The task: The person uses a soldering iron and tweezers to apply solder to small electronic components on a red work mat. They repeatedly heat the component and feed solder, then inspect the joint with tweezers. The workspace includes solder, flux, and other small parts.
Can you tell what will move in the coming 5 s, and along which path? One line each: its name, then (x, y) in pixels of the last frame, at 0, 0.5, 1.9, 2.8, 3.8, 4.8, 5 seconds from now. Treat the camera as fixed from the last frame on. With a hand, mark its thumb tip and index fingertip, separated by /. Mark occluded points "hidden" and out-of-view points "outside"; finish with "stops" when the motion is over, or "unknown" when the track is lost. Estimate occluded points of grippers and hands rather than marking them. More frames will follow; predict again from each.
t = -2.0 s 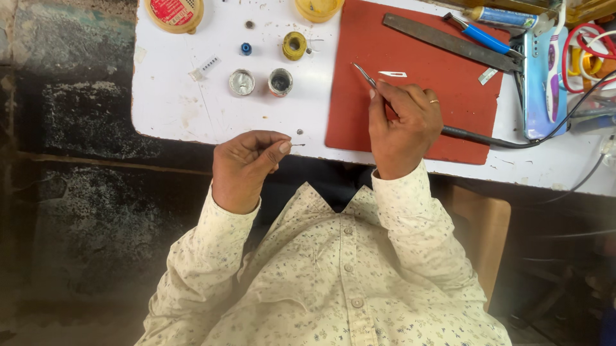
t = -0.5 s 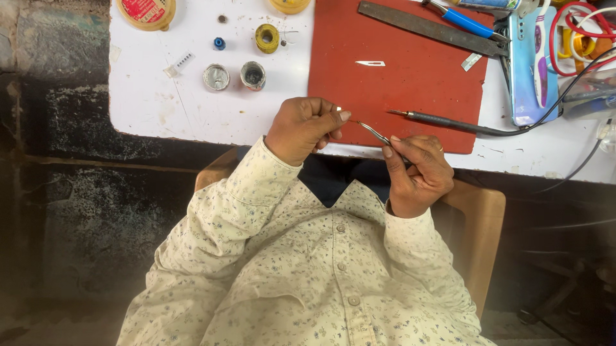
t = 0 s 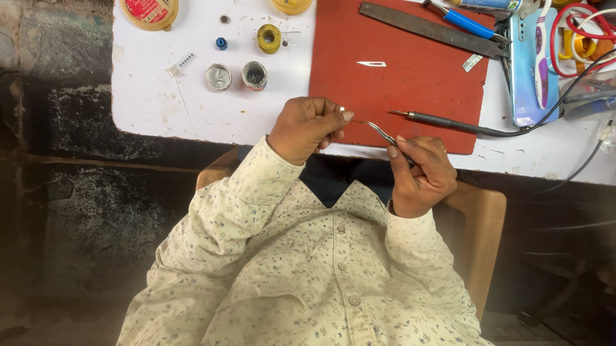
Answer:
curved metal tweezers: (391, 141) (439, 138) (439, 145) (439, 134) (446, 132) (440, 124) (458, 129)
thin wire with small white component: (349, 117) (371, 118) (372, 133) (378, 138) (381, 139) (368, 129) (354, 110)
left hand: (349, 113)/(342, 124) (370, 117)/(363, 123) (368, 131)/(363, 139) (373, 135)/(369, 144) (376, 136)/(372, 144) (366, 129)/(360, 136) (356, 112)/(349, 119)
right hand: (389, 145)/(400, 140) (434, 148)/(446, 139) (401, 155)/(426, 143) (398, 143)/(426, 133) (401, 144)/(429, 133) (404, 139)/(423, 129) (441, 142)/(442, 133)

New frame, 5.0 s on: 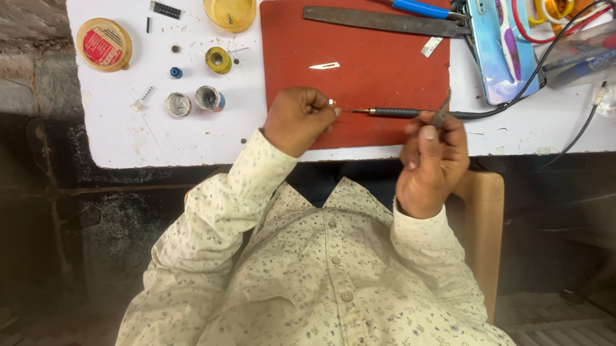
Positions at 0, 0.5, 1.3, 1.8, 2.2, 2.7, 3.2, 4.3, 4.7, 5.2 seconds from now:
curved metal tweezers: (441, 114) (418, 129) (382, 126) stops
thin wire with small white component: (336, 108) (340, 115) (342, 120) stops
left hand: (338, 109)/(332, 117) (339, 117)/(335, 125) (338, 125)/(337, 131) stops
right hand: (425, 129)/(426, 120) (414, 132)/(427, 123) (389, 125)/(390, 125) stops

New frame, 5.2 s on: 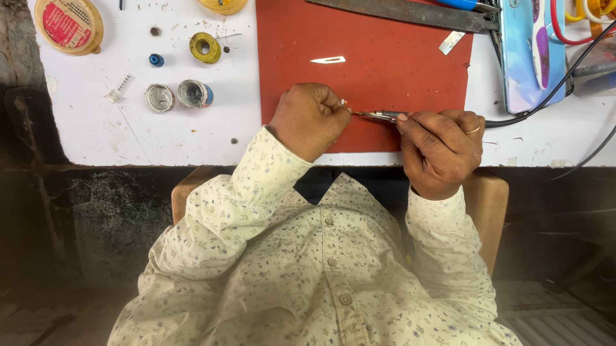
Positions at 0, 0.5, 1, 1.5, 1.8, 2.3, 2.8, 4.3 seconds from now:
curved metal tweezers: (389, 117) (391, 119) (390, 121) (389, 121) (389, 121) (389, 122) (388, 156) (375, 149)
right hand: (399, 117)/(400, 120) (403, 118)/(402, 121) (400, 119)/(400, 123) (400, 119)/(399, 122) (399, 119)/(398, 123) (400, 121)/(400, 123) (388, 163)/(396, 158) (375, 158)/(382, 164)

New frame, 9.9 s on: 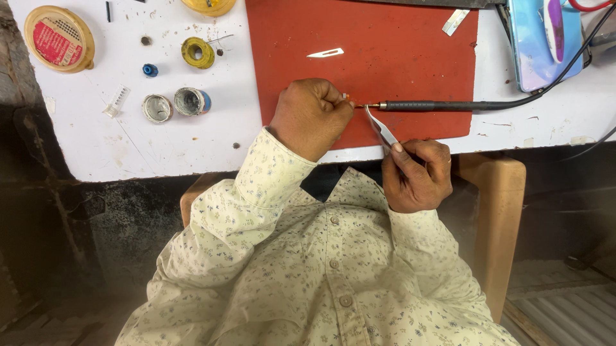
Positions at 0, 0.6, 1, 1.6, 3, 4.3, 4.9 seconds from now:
curved metal tweezers: (388, 136) (388, 136) (387, 136) (387, 137) (396, 130) (460, 115) (452, 118)
thin wire with small white component: (350, 102) (350, 102) (350, 102) (349, 103) (346, 99) (325, 61) (325, 62)
left hand: (348, 104)/(342, 117) (347, 105)/(341, 116) (347, 104)/(341, 118) (347, 104)/(340, 118) (347, 100)/(340, 108) (323, 63)/(319, 70) (325, 62)/(317, 74)
right hand: (390, 147)/(392, 147) (389, 146)/(392, 146) (388, 146)/(391, 147) (389, 147)/(391, 147) (395, 142)/(405, 144) (458, 133)/(469, 133) (450, 134)/(463, 135)

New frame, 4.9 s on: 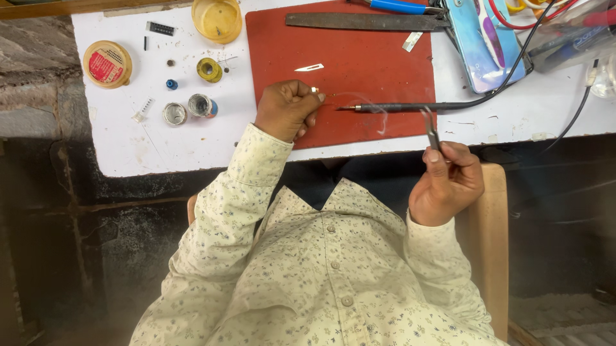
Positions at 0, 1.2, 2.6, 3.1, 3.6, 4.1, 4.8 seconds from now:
curved metal tweezers: (433, 137) (370, 142) (367, 141) (389, 145) (400, 143) stops
thin wire with small white component: (321, 94) (331, 117) (330, 116) (326, 112) (319, 98) (320, 100) (323, 103)
left hand: (322, 94)/(316, 104) (331, 118)/(326, 127) (330, 117)/(325, 126) (327, 111)/(320, 119) (318, 99)/(313, 109) (320, 99)/(313, 109) (322, 102)/(316, 111)
right hand: (433, 152)/(444, 151) (375, 150)/(377, 145) (373, 150)/(374, 147) (389, 152)/(396, 149) (400, 152)/(410, 147) stops

